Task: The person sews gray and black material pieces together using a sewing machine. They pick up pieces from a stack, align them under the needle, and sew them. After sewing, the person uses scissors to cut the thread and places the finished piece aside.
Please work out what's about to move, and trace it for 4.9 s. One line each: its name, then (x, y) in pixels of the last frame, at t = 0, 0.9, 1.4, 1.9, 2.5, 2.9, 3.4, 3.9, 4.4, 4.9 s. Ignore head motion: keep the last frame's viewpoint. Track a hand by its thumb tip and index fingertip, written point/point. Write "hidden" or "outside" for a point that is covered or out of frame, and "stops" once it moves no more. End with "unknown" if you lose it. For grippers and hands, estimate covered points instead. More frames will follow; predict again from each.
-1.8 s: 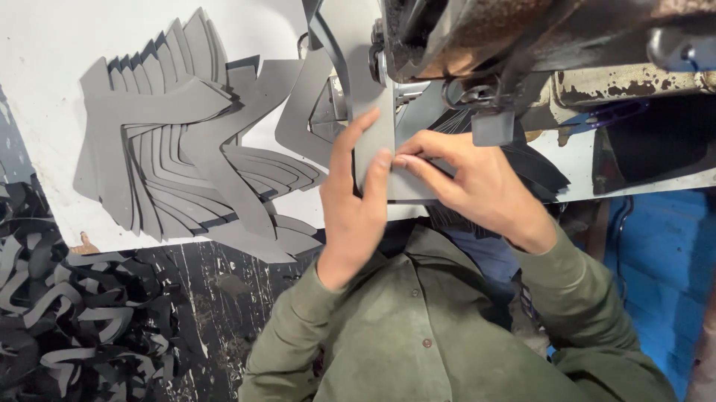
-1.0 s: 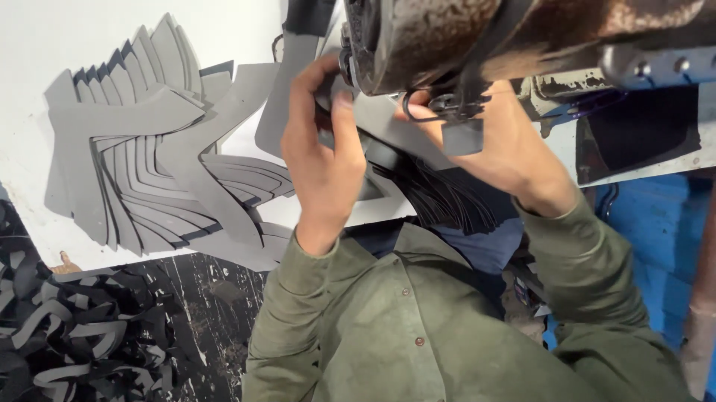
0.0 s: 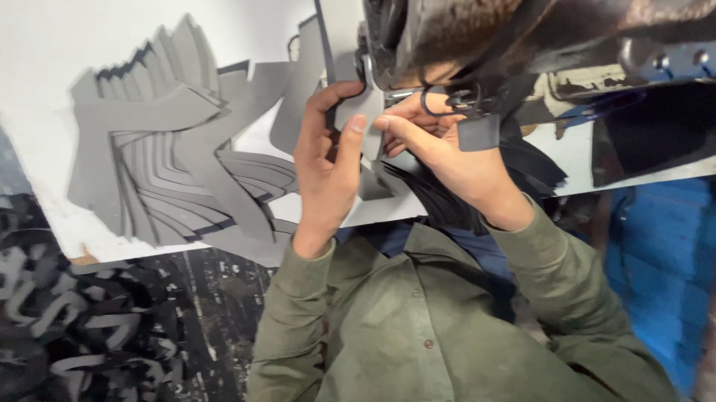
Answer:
gray L-shaped material piece: (352, 78) (351, 34) (351, 34) (351, 34) (351, 34) (351, 34) hidden hidden hidden hidden
gray L-shaped material piece: (285, 128) (312, 100) (285, 166) (348, 243) (380, 227) (369, 194) (355, 203) (364, 192) (366, 148) (395, 116)
black L-shaped material piece: hidden (503, 144) (443, 140) (320, 136) (364, 132) (349, 135) (335, 106) (335, 119) (346, 178) hidden
left hand: (359, 120)/(351, 91) (320, 109)/(291, 88) (281, 170)/(283, 158) (311, 180)/(340, 165) (374, 148)/(387, 112) (368, 136)/(368, 111) (366, 102)/(356, 78) (372, 107)/(357, 74) (380, 167)/(358, 133) (362, 104)/(349, 75)
right hand: (391, 123)/(382, 123) (501, 147)/(514, 146) (461, 163)/(455, 157) (378, 254)/(379, 250) (409, 254)/(398, 250) (371, 233)/(370, 233) (372, 219)/(368, 217) (387, 198)/(382, 193) (397, 151)/(398, 143) (430, 114)/(432, 100)

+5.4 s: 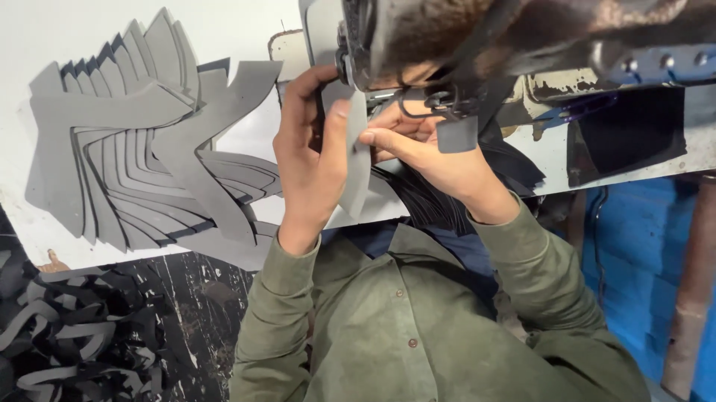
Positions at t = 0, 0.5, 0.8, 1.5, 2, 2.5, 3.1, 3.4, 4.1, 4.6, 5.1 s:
gray L-shaped material piece: (357, 117) (340, 98) (329, 58) (321, 46) (321, 46) (321, 46) (321, 46) (321, 46) hidden hidden hidden
gray L-shaped material piece: (173, 147) (173, 147) (173, 147) (197, 135) (220, 187) (344, 248) (347, 201) (335, 211) (345, 206) (350, 150) (354, 127)
black L-shaped material piece: hidden hidden hidden (487, 156) (387, 160) (323, 214) (327, 139) (315, 114) (316, 127) hidden hidden
left hand: (341, 103)/(331, 69) (343, 130)/(333, 94) (343, 94)/(337, 73) (214, 135)/(169, 109) (219, 206)/(215, 194) (302, 173)/(339, 155) (346, 143)/(353, 113) (341, 110)/(339, 89) (356, 117)/(334, 78) (357, 148)/(340, 120) (356, 127)/(332, 95)
right hand: (370, 138)/(364, 135) (374, 126)/(365, 126) (376, 117)/(371, 111) (478, 149)/(491, 149) (401, 179)/(398, 175) (383, 252)/(377, 250) (347, 240)/(353, 238) (348, 230)/(343, 227) (374, 206)/(370, 199) (384, 153)/(382, 146) (415, 113)/(409, 101)

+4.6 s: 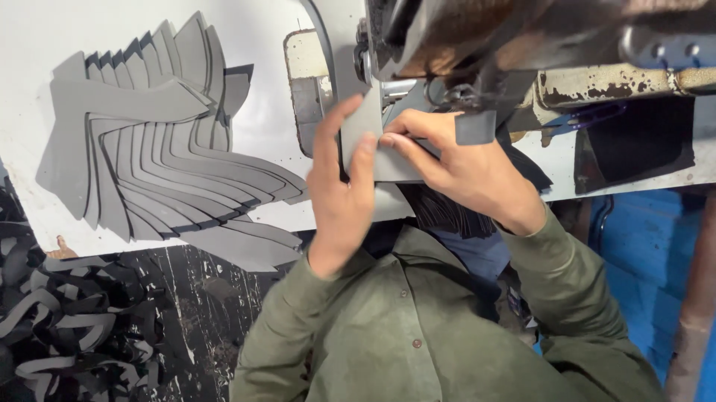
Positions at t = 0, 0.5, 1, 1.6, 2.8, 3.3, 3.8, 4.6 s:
gray L-shaped material piece: (364, 134) (370, 109) (367, 118) (347, 100) (322, 32) (307, 48) stops
stack of gray material pieces: (145, 136) (145, 136) (145, 136) (145, 136) (145, 136) (176, 163) (202, 187) (200, 212)
left hand: (366, 139)/(350, 109) (366, 117)/(343, 85) (360, 107)/(345, 68) (352, 125)/(342, 90) outside unknown
right hand: (393, 143)/(392, 136) (426, 103)/(420, 91) (390, 143)/(381, 142) (383, 122)/(378, 122) (447, 221)/(420, 169) (448, 232)/(424, 183) (450, 226)/(427, 181) (243, 256)/(245, 182)

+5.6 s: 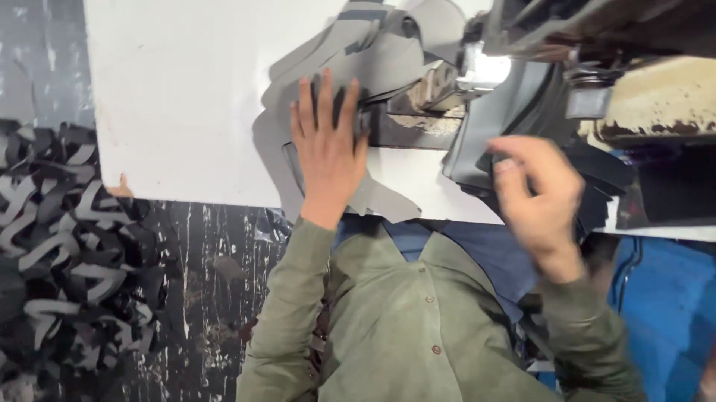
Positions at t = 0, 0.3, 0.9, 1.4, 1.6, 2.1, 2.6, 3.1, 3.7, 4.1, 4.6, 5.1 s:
stack of gray material pieces: (330, 100) (337, 94) (322, 88) stops
gray L-shaped material piece: hidden (334, 92) (348, 107) (429, 143) (438, 142) (438, 213) (446, 203) (441, 166) (438, 152) (457, 143) (474, 106) (514, 85)
black L-shaped material piece: hidden (571, 165) (538, 159) (415, 165) (468, 184) (457, 89) (456, 95) (431, 109) (440, 77) (446, 81) (446, 135) hidden
left hand: (363, 132)/(355, 84) (343, 121)/(322, 77) (338, 114)/(331, 98) (409, 162)/(413, 152) (424, 157)/(426, 149) (446, 119)/(470, 110) (476, 121)/(484, 100) (476, 100)/(478, 79) (479, 84)/(478, 44) (483, 84)/(479, 47) (482, 130)/(471, 89) (481, 66)/(477, 41)
right hand: (503, 163)/(499, 144) (564, 169)/(581, 174) (559, 169)/(548, 169) (440, 175)/(435, 165) (446, 177)/(439, 170) (450, 236)/(457, 238) (451, 234)/(448, 238) (417, 202)/(416, 204) (441, 176)/(437, 169) (465, 164)/(464, 156) (501, 113)/(505, 102) (549, 90)/(558, 70)

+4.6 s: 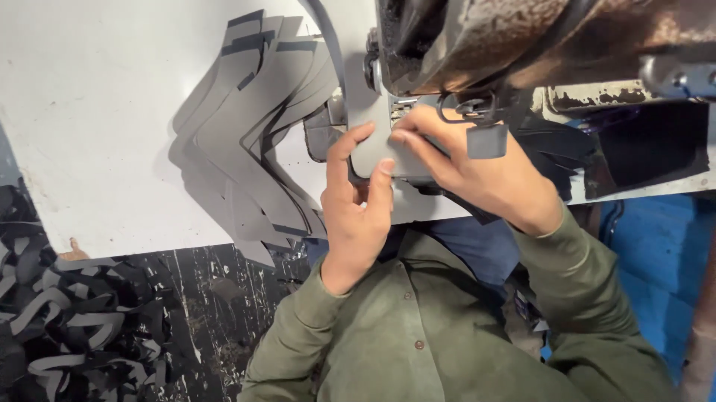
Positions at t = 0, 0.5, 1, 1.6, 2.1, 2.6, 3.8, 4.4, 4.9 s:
stack of gray material pieces: (233, 140) (233, 140) (233, 140) (233, 140) (233, 140) (222, 138) (206, 147) stops
gray L-shaped material piece: (373, 145) (398, 124) (374, 128) (368, 100) (343, 43) (346, 56) stops
gray L-shaped material piece: hidden hidden hidden hidden hidden (205, 144) (359, 223) (364, 240) (356, 206)
black L-shaped material piece: hidden hidden hidden hidden hidden (530, 121) (338, 123) (342, 147) (342, 124)
left hand: (391, 164)/(368, 124) (368, 103)/(356, 78) (361, 108)/(354, 84) (373, 114)/(366, 86) (341, 64)/(332, 43) (218, 145)/(177, 137) (317, 181)/(290, 135) (343, 170)/(367, 141) (367, 133)/(369, 104)
right hand: (403, 144)/(405, 131) (432, 124)/(436, 100) (392, 145)/(385, 144) (406, 119)/(395, 119) (513, 126)/(529, 109) (516, 140)/(531, 138) (378, 251)/(381, 242) (383, 260)/(383, 253) (357, 232)/(365, 232)

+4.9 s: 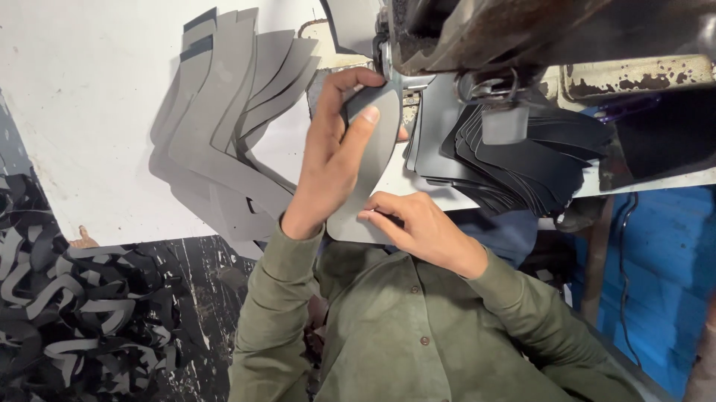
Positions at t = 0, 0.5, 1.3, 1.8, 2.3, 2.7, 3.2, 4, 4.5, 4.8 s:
gray L-shaped material piece: (364, 190) (363, 186) (374, 123) (384, 100) (408, 117) (412, 147) (416, 165) (392, 145) (393, 103) (404, 97)
black L-shaped material piece: (349, 106) (339, 107) (351, 150) hidden hidden hidden hidden (369, 173) (361, 125) (356, 83)
left hand: (376, 113)/(377, 83) (382, 105)/(367, 66) (386, 140)/(366, 105) (362, 53)/(351, 21) (379, 47)/(387, 18) (390, 101)/(380, 64) (401, 124)/(393, 79) (400, 156)/(382, 110) (390, 114)/(374, 79) (377, 80)/(371, 57)
right hand: (365, 218)/(372, 218) (384, 196)/(379, 190) (415, 116)/(421, 102) (531, 92)/(540, 79) outside outside unknown

